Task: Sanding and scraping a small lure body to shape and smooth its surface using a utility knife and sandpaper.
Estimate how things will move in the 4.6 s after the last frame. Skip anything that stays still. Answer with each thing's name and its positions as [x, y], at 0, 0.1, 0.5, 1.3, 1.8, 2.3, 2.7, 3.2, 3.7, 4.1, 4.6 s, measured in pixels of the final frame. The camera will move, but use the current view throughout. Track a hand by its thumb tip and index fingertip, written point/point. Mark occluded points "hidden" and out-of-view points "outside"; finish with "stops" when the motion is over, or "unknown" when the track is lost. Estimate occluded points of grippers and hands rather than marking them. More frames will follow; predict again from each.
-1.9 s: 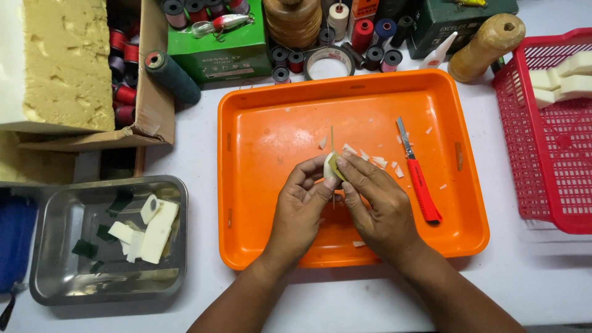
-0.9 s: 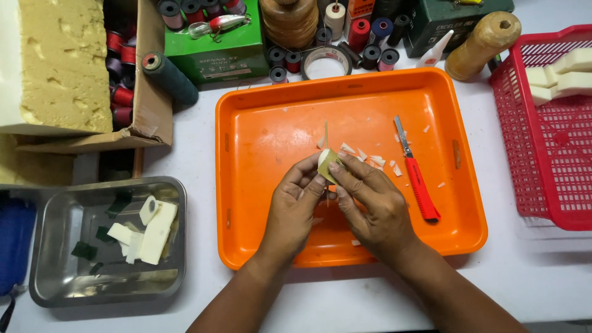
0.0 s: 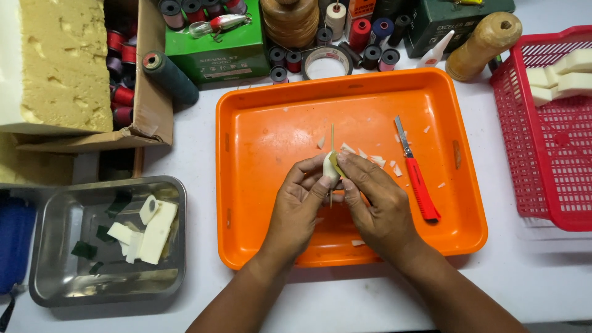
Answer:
right hand: [347, 181]/[336, 159] [347, 182]/[337, 158] [341, 186]/[332, 161] [342, 184]/[333, 158] [340, 187]/[331, 164] [338, 188]/[329, 164] [337, 190]/[328, 166] [368, 170]/[350, 147] [347, 182]/[338, 156] [349, 179]/[339, 157] [350, 178]/[340, 156]

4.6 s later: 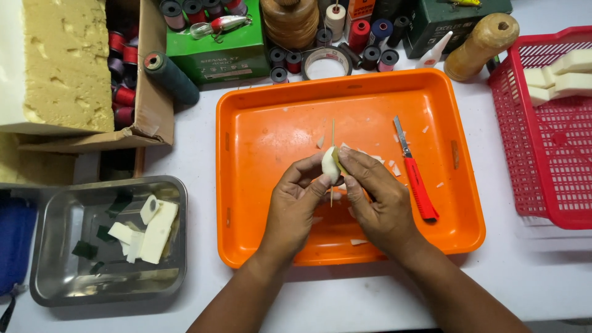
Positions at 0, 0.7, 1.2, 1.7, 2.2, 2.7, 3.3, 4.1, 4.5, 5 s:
strip of sandpaper: [338, 160] [332, 164] [326, 166] [330, 165] [329, 165] [329, 165] [335, 165] [334, 164] [339, 160] [339, 160]
right hand: [350, 177]/[340, 155] [343, 183]/[333, 157] [338, 190]/[328, 165] [343, 186]/[333, 162] [339, 188]/[332, 162] [337, 190]/[328, 166] [346, 184]/[337, 160] [343, 183]/[334, 159] [349, 178]/[340, 155] [353, 177]/[341, 155]

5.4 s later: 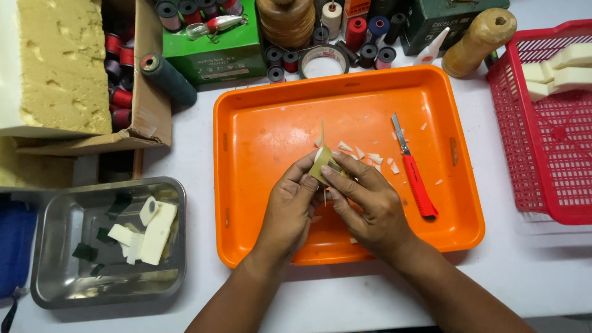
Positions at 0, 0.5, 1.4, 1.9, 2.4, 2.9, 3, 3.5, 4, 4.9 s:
white foam lure body on a stick: [319, 157] [321, 158] [330, 169] [320, 154] [326, 164] [327, 168] [319, 155] [331, 167] [330, 168] [324, 167]
strip of sandpaper: [324, 165] [325, 166] [336, 158] [325, 164] [335, 162] [332, 160] [323, 164] [339, 156] [337, 156] [331, 163]
right hand: [333, 190]/[323, 168] [335, 189]/[327, 167] [347, 176]/[337, 155] [333, 191]/[322, 170] [346, 179]/[335, 156] [343, 180]/[333, 155] [333, 190]/[324, 166] [350, 175]/[342, 149] [348, 177]/[338, 153] [342, 181]/[332, 157]

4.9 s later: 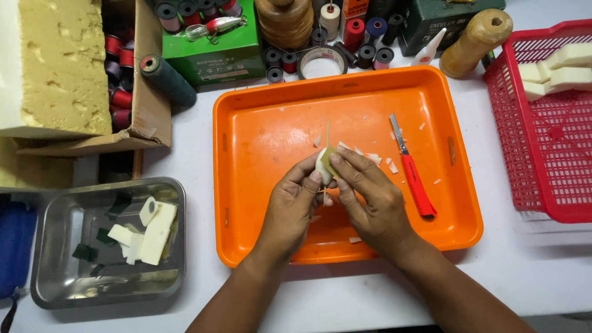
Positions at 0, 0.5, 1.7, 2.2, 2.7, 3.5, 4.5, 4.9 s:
white foam lure body on a stick: [322, 166] [322, 166] [318, 160] [318, 159] [321, 165] [312, 164] [307, 176] [304, 155]
strip of sandpaper: [329, 162] [328, 162] [325, 163] [324, 163] [327, 161] [367, 155] [359, 158] [360, 126]
left hand: [317, 174]/[323, 155] [321, 176]/[325, 153] [316, 173]/[321, 152] [313, 172]/[321, 151] [318, 174]/[324, 153] [315, 178]/[310, 155] [303, 187]/[298, 172] [302, 165]/[293, 155]
right hand: [340, 180]/[330, 156] [339, 183]/[331, 156] [334, 185]/[326, 161] [333, 187]/[323, 164] [338, 183]/[328, 160] [373, 174]/[376, 159] [388, 168]/[388, 163] [390, 134]/[391, 128]

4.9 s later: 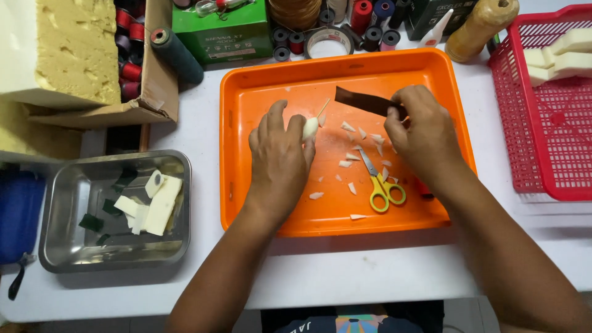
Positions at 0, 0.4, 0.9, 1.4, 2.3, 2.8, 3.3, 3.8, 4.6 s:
white foam lure body on a stick: [310, 129] [309, 148] [311, 140] [328, 132] [316, 130] [320, 135] [321, 139] [327, 139] [333, 142]
strip of sandpaper: [366, 103] [364, 112] [367, 108] [373, 107] [339, 149] [353, 131] [359, 119] [350, 129] [342, 135]
left hand: [308, 139]/[299, 129] [305, 156]/[295, 149] [311, 153]/[302, 142] [329, 141]/[331, 129] [314, 137]/[320, 128] [323, 141]/[318, 134] [319, 149]/[319, 137] [319, 144]/[328, 128] [328, 149]/[332, 128]
right hand: [395, 111]/[397, 104] [388, 120]/[391, 118] [393, 114]/[396, 115] [398, 128]/[404, 120] [342, 163]/[336, 140] [365, 145]/[354, 125] [376, 133]/[360, 113] [362, 148]/[349, 119] [353, 152]/[340, 126]

